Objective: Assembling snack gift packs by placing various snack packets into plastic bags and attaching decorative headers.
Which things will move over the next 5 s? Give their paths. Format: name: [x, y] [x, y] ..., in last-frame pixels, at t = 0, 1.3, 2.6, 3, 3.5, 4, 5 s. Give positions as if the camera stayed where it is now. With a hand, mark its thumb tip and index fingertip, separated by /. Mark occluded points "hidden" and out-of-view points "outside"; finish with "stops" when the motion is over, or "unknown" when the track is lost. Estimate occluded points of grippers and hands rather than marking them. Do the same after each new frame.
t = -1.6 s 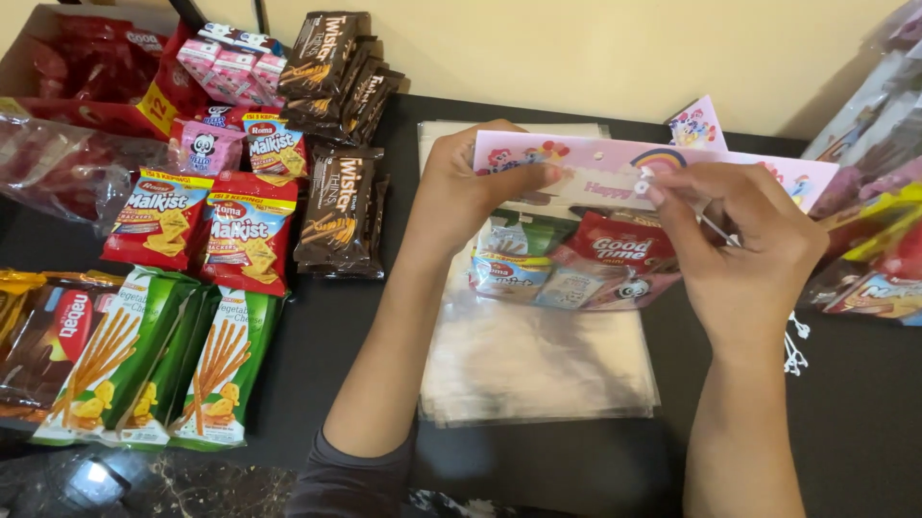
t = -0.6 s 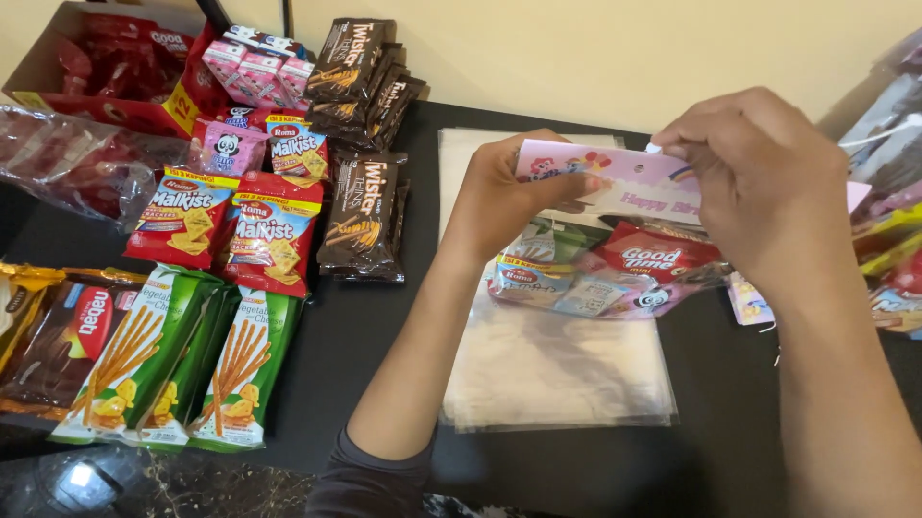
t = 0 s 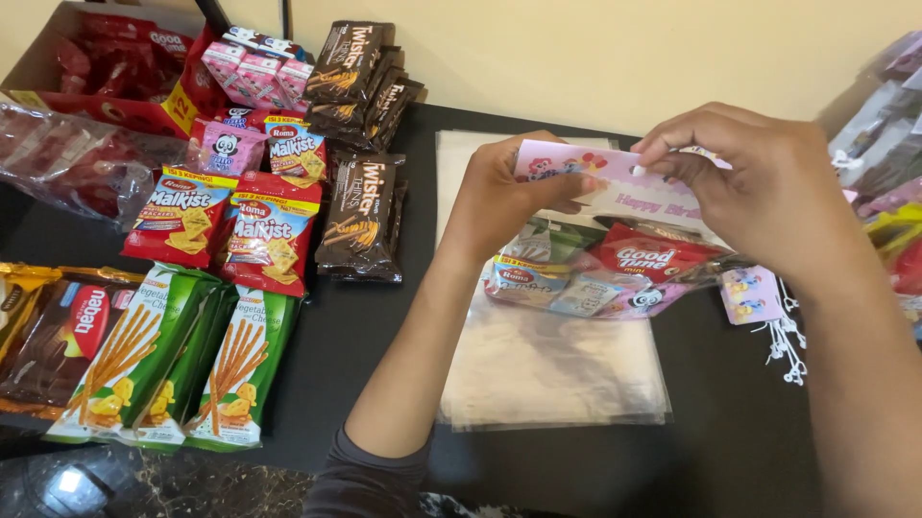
clear snack gift bag with pink birthday header: [617, 240] [616, 241] [605, 246] [608, 241] [624, 243] [637, 240] [634, 241]
white cord handle: [814, 161] [801, 134] [815, 131] [830, 142] [745, 134] [755, 102] [713, 81]
right hand: [671, 161]/[648, 160] [656, 174]/[635, 157] [676, 190]/[649, 172] [645, 164]/[642, 142] [910, 168]/[859, 154] [858, 166]/[860, 131] [753, 194]/[756, 158]

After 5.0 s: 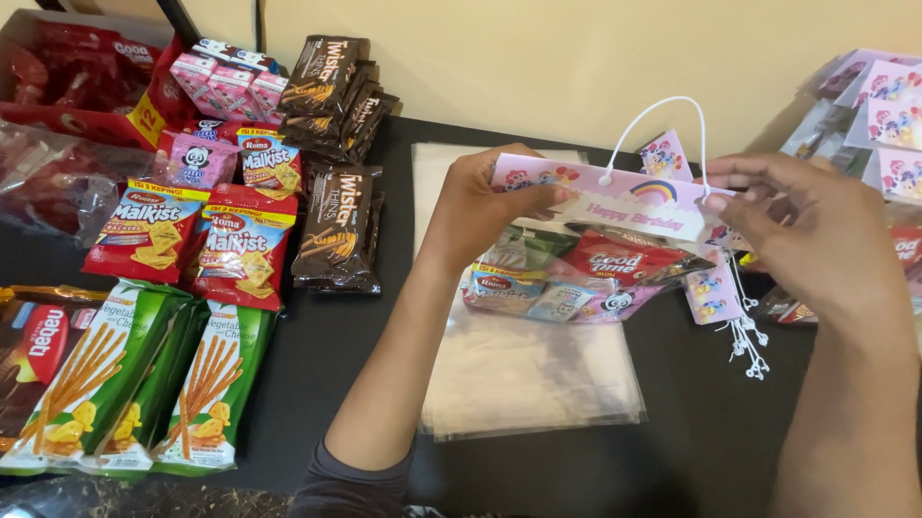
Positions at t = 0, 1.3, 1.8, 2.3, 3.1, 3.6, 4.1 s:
white cord handle: [670, 98] [674, 103] [678, 101] [683, 106] [690, 108] [680, 93] [661, 90]
right hand: [711, 201]/[711, 168] [708, 201]/[700, 192] [716, 200]/[710, 185] [716, 201]/[717, 196] [698, 200]/[717, 203] [765, 190]/[795, 150] [769, 209]/[778, 197]

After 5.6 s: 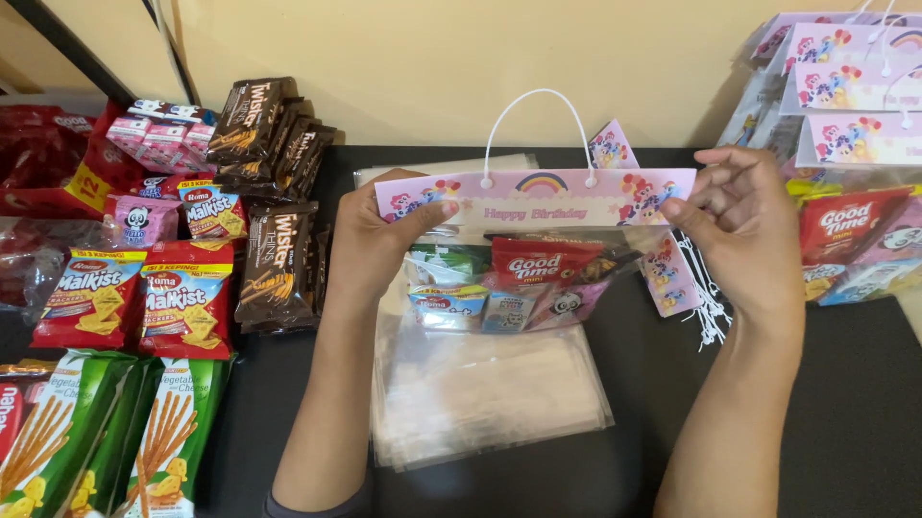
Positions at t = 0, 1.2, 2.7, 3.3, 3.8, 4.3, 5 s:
clear snack gift bag with pink birthday header: [521, 255] [561, 247] outside outside outside outside outside
white cord handle: [540, 91] [535, 97] [893, 166] outside outside outside outside
left hand: [454, 206]/[440, 201] [456, 213]/[446, 193] [677, 317]/[663, 297] [871, 245]/[863, 212] [858, 207]/[824, 191] [864, 205]/[823, 180] [916, 226]/[858, 173]
right hand: [669, 201]/[700, 161] [644, 206]/[656, 204] outside outside outside [846, 327]/outside [867, 314]/outside

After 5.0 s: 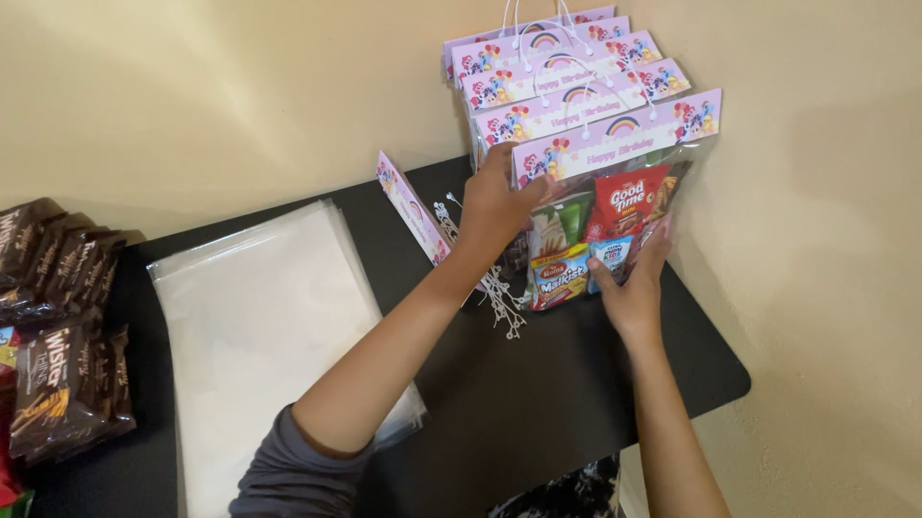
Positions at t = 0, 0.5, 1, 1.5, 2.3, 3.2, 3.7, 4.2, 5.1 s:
clear snack gift bag with pink birthday header: [608, 206] [600, 207] [573, 217] [408, 320] stops
stack of pink birthday header cards: [418, 216] [418, 216] [418, 216] [415, 226] [420, 222] [438, 227] stops
left hand: [557, 180]/[523, 150] [440, 265]/[428, 236] [204, 358]/[205, 347] [219, 371]/[178, 348] [180, 358]/[182, 345] [296, 416]/[301, 399] [358, 449]/[352, 440] [340, 422]/[338, 423] [325, 434]/[352, 399]
right hand: [586, 254]/[664, 217] [546, 291]/[637, 240] [552, 287]/[637, 242] [434, 285]/[437, 254] [468, 261]/[439, 235] [374, 327]/[367, 315] [371, 412]/[345, 398] [353, 380]/[346, 378] [364, 419]/[368, 396]

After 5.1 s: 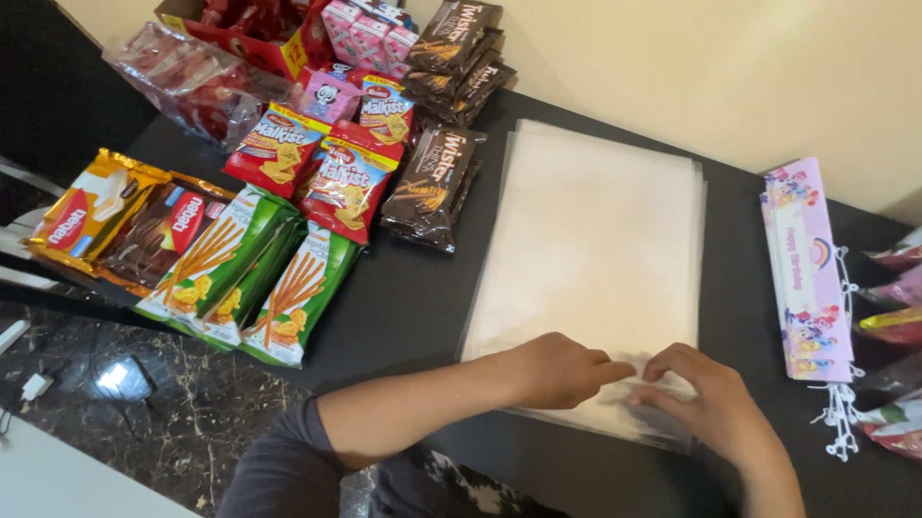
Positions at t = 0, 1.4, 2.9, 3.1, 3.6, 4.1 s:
brown Twister wafer packet: [432, 181] [487, 179] [588, 241] stops
green vegetable stick packet: [300, 295] [300, 295] [311, 312] [298, 337] [636, 262] [668, 291]
left hand: [588, 383]/[630, 373] [594, 393]/[646, 386] [594, 402]/[632, 383] [611, 398]/[652, 383] [618, 402]/[668, 396] [633, 392]/[672, 402]
right hand: [633, 400]/[652, 386] [500, 230]/[497, 194] [342, 335]/[270, 323] [341, 346]/[262, 318] [666, 326]/[602, 257] [694, 330]/[651, 287]

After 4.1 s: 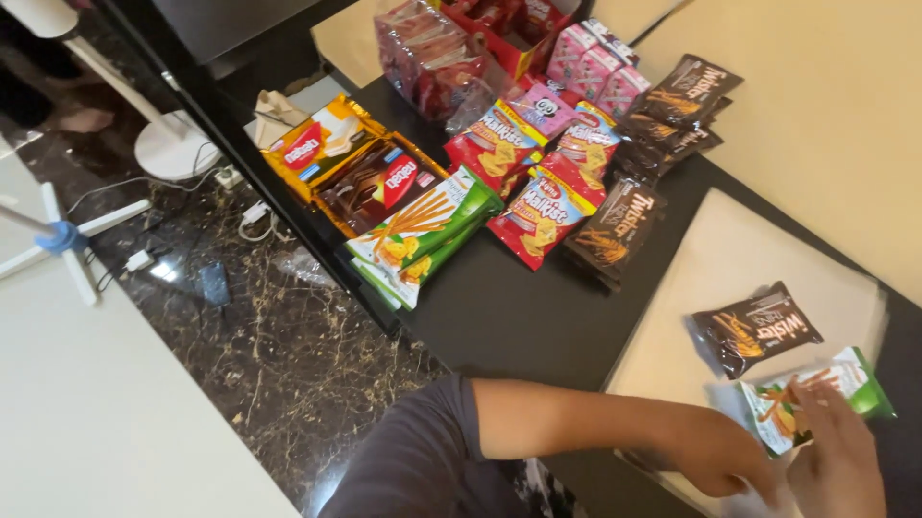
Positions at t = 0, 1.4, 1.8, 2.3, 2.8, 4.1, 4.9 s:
brown Nabati wafer packet: [382, 184] [389, 158] [410, 151] [642, 285] [690, 408] [679, 411] [679, 411]
red Malkist cracker packet: [496, 144] [496, 144] [496, 144] [496, 144] [496, 144] [501, 139] [781, 353]
left hand: [737, 485]/[782, 511] [415, 168]/[378, 126] [404, 144]/[399, 125] [640, 261]/[635, 227] [704, 378]/[712, 329] [507, 154]/[471, 114] [779, 396]/[751, 327]
right hand: [825, 449]/[796, 389] [842, 422]/[824, 406] [843, 427]/[827, 410] [827, 433]/[820, 411] [794, 428]/[816, 403] stops

